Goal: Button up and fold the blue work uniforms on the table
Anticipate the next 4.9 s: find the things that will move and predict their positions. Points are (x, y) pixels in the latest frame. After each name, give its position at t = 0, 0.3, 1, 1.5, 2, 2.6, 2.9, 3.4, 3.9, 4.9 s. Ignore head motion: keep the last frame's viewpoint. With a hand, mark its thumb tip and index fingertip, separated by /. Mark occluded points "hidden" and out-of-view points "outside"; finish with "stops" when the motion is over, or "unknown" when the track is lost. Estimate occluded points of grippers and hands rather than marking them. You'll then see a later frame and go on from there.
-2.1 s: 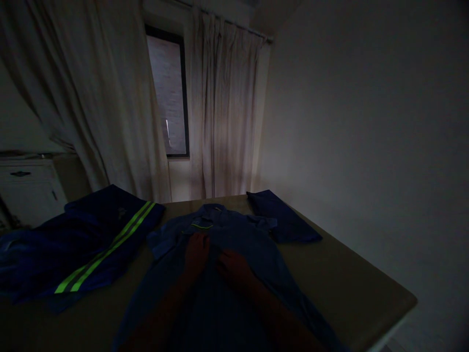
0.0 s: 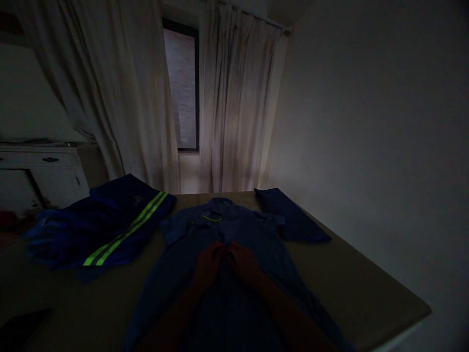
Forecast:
left hand: (222, 248)/(225, 249) (221, 248)/(223, 252) (221, 248)/(224, 248) (220, 249)/(223, 247) (220, 246)/(222, 246) (231, 263)/(226, 271) (231, 267)/(220, 278) (231, 259)/(220, 272) (225, 258)/(229, 264) (216, 306)/(229, 303)
right hand: (225, 253)/(224, 255) (225, 253)/(223, 255) (226, 249)/(225, 253) (224, 250)/(225, 255) (227, 246)/(229, 249) (230, 289)/(226, 290) (231, 282)/(228, 285) (232, 276)/(231, 275) (245, 258)/(246, 256) (277, 250)/(275, 238)

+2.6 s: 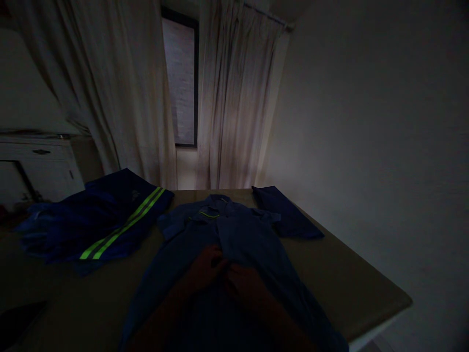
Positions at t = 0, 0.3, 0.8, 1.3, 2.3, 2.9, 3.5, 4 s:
blue short-sleeved work shirt: (222, 270) (223, 271) (222, 274) (224, 275) (222, 270) (217, 258) (217, 257) (220, 251)
left hand: (228, 258)/(222, 266) (227, 262)/(217, 272) (228, 254)/(217, 266) (222, 253)/(226, 259) (213, 298)/(225, 295) (166, 222)/(166, 224) (156, 210)/(154, 209) (218, 216)/(220, 211)
right hand: (226, 282)/(223, 284) (227, 276)/(225, 279) (229, 270)/(228, 270) (242, 253)/(242, 251) (272, 246)/(271, 234) (267, 221)/(268, 218) (269, 217)/(270, 217) (270, 207)/(269, 201)

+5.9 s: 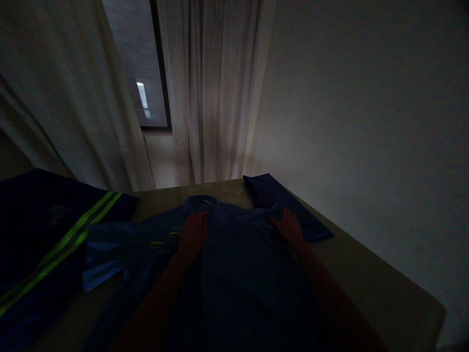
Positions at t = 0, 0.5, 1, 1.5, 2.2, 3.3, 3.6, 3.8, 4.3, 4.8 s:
blue short-sleeved work shirt: (210, 284) (210, 283) (209, 282) (207, 283) (208, 275) (205, 296) (206, 321) (203, 312) stops
left hand: (205, 220)/(208, 216) (191, 223)/(193, 214) (214, 237)/(217, 228) (197, 215)/(195, 209) (213, 202)/(210, 207) (197, 253)/(201, 247) (191, 278)/(198, 259) (193, 268)/(197, 261) (199, 263)/(203, 265) (199, 263)/(203, 263)
right hand: (269, 216)/(282, 209) (290, 213)/(288, 212) (233, 238)/(232, 233) (198, 286)/(202, 249) (197, 284)/(199, 253) (199, 282)/(203, 262) (197, 287)/(201, 272) (203, 268)/(203, 264) (210, 258)/(209, 259) (209, 260)/(206, 259)

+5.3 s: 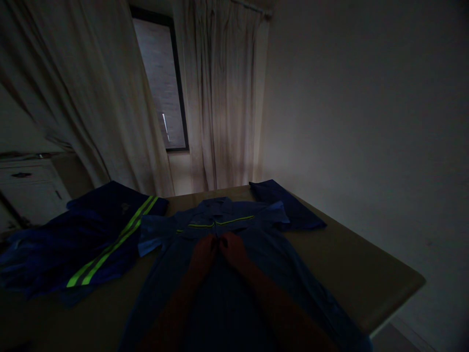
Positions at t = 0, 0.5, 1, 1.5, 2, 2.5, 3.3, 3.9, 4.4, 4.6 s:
left hand: (215, 244)/(217, 244) (216, 244)/(218, 243) (214, 242)/(218, 244) (215, 241)/(216, 237) (216, 245)/(219, 242) (212, 237)/(218, 231) (222, 263)/(224, 264) stops
right hand: (221, 242)/(219, 242) (221, 242)/(220, 244) (223, 241)/(218, 240) (221, 239)/(219, 241) (220, 240)/(219, 241) (215, 263)/(222, 256) (227, 259)/(228, 260) (225, 262)/(227, 260) (227, 264)/(227, 263) (225, 262)/(227, 268)

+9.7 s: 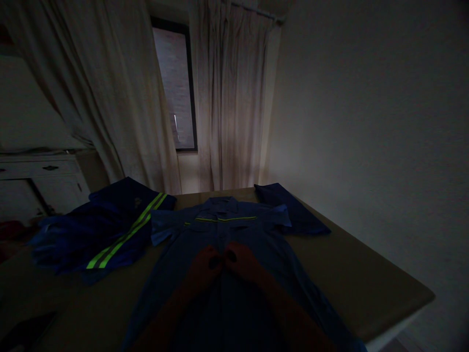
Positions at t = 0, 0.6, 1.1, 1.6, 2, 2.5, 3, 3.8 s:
left hand: (222, 261)/(223, 261) (220, 262)/(221, 262) (223, 257)/(222, 260) (221, 258)/(223, 261) (221, 260)/(222, 263) (223, 258)/(221, 262) (223, 261)/(221, 264) (218, 245)/(222, 236)
right hand: (226, 261)/(225, 259) (225, 260)/(223, 257) (225, 253)/(224, 255) (225, 252)/(223, 254) (226, 253)/(224, 254) (225, 254)/(223, 254) (226, 256)/(224, 255) (225, 239)/(224, 233)

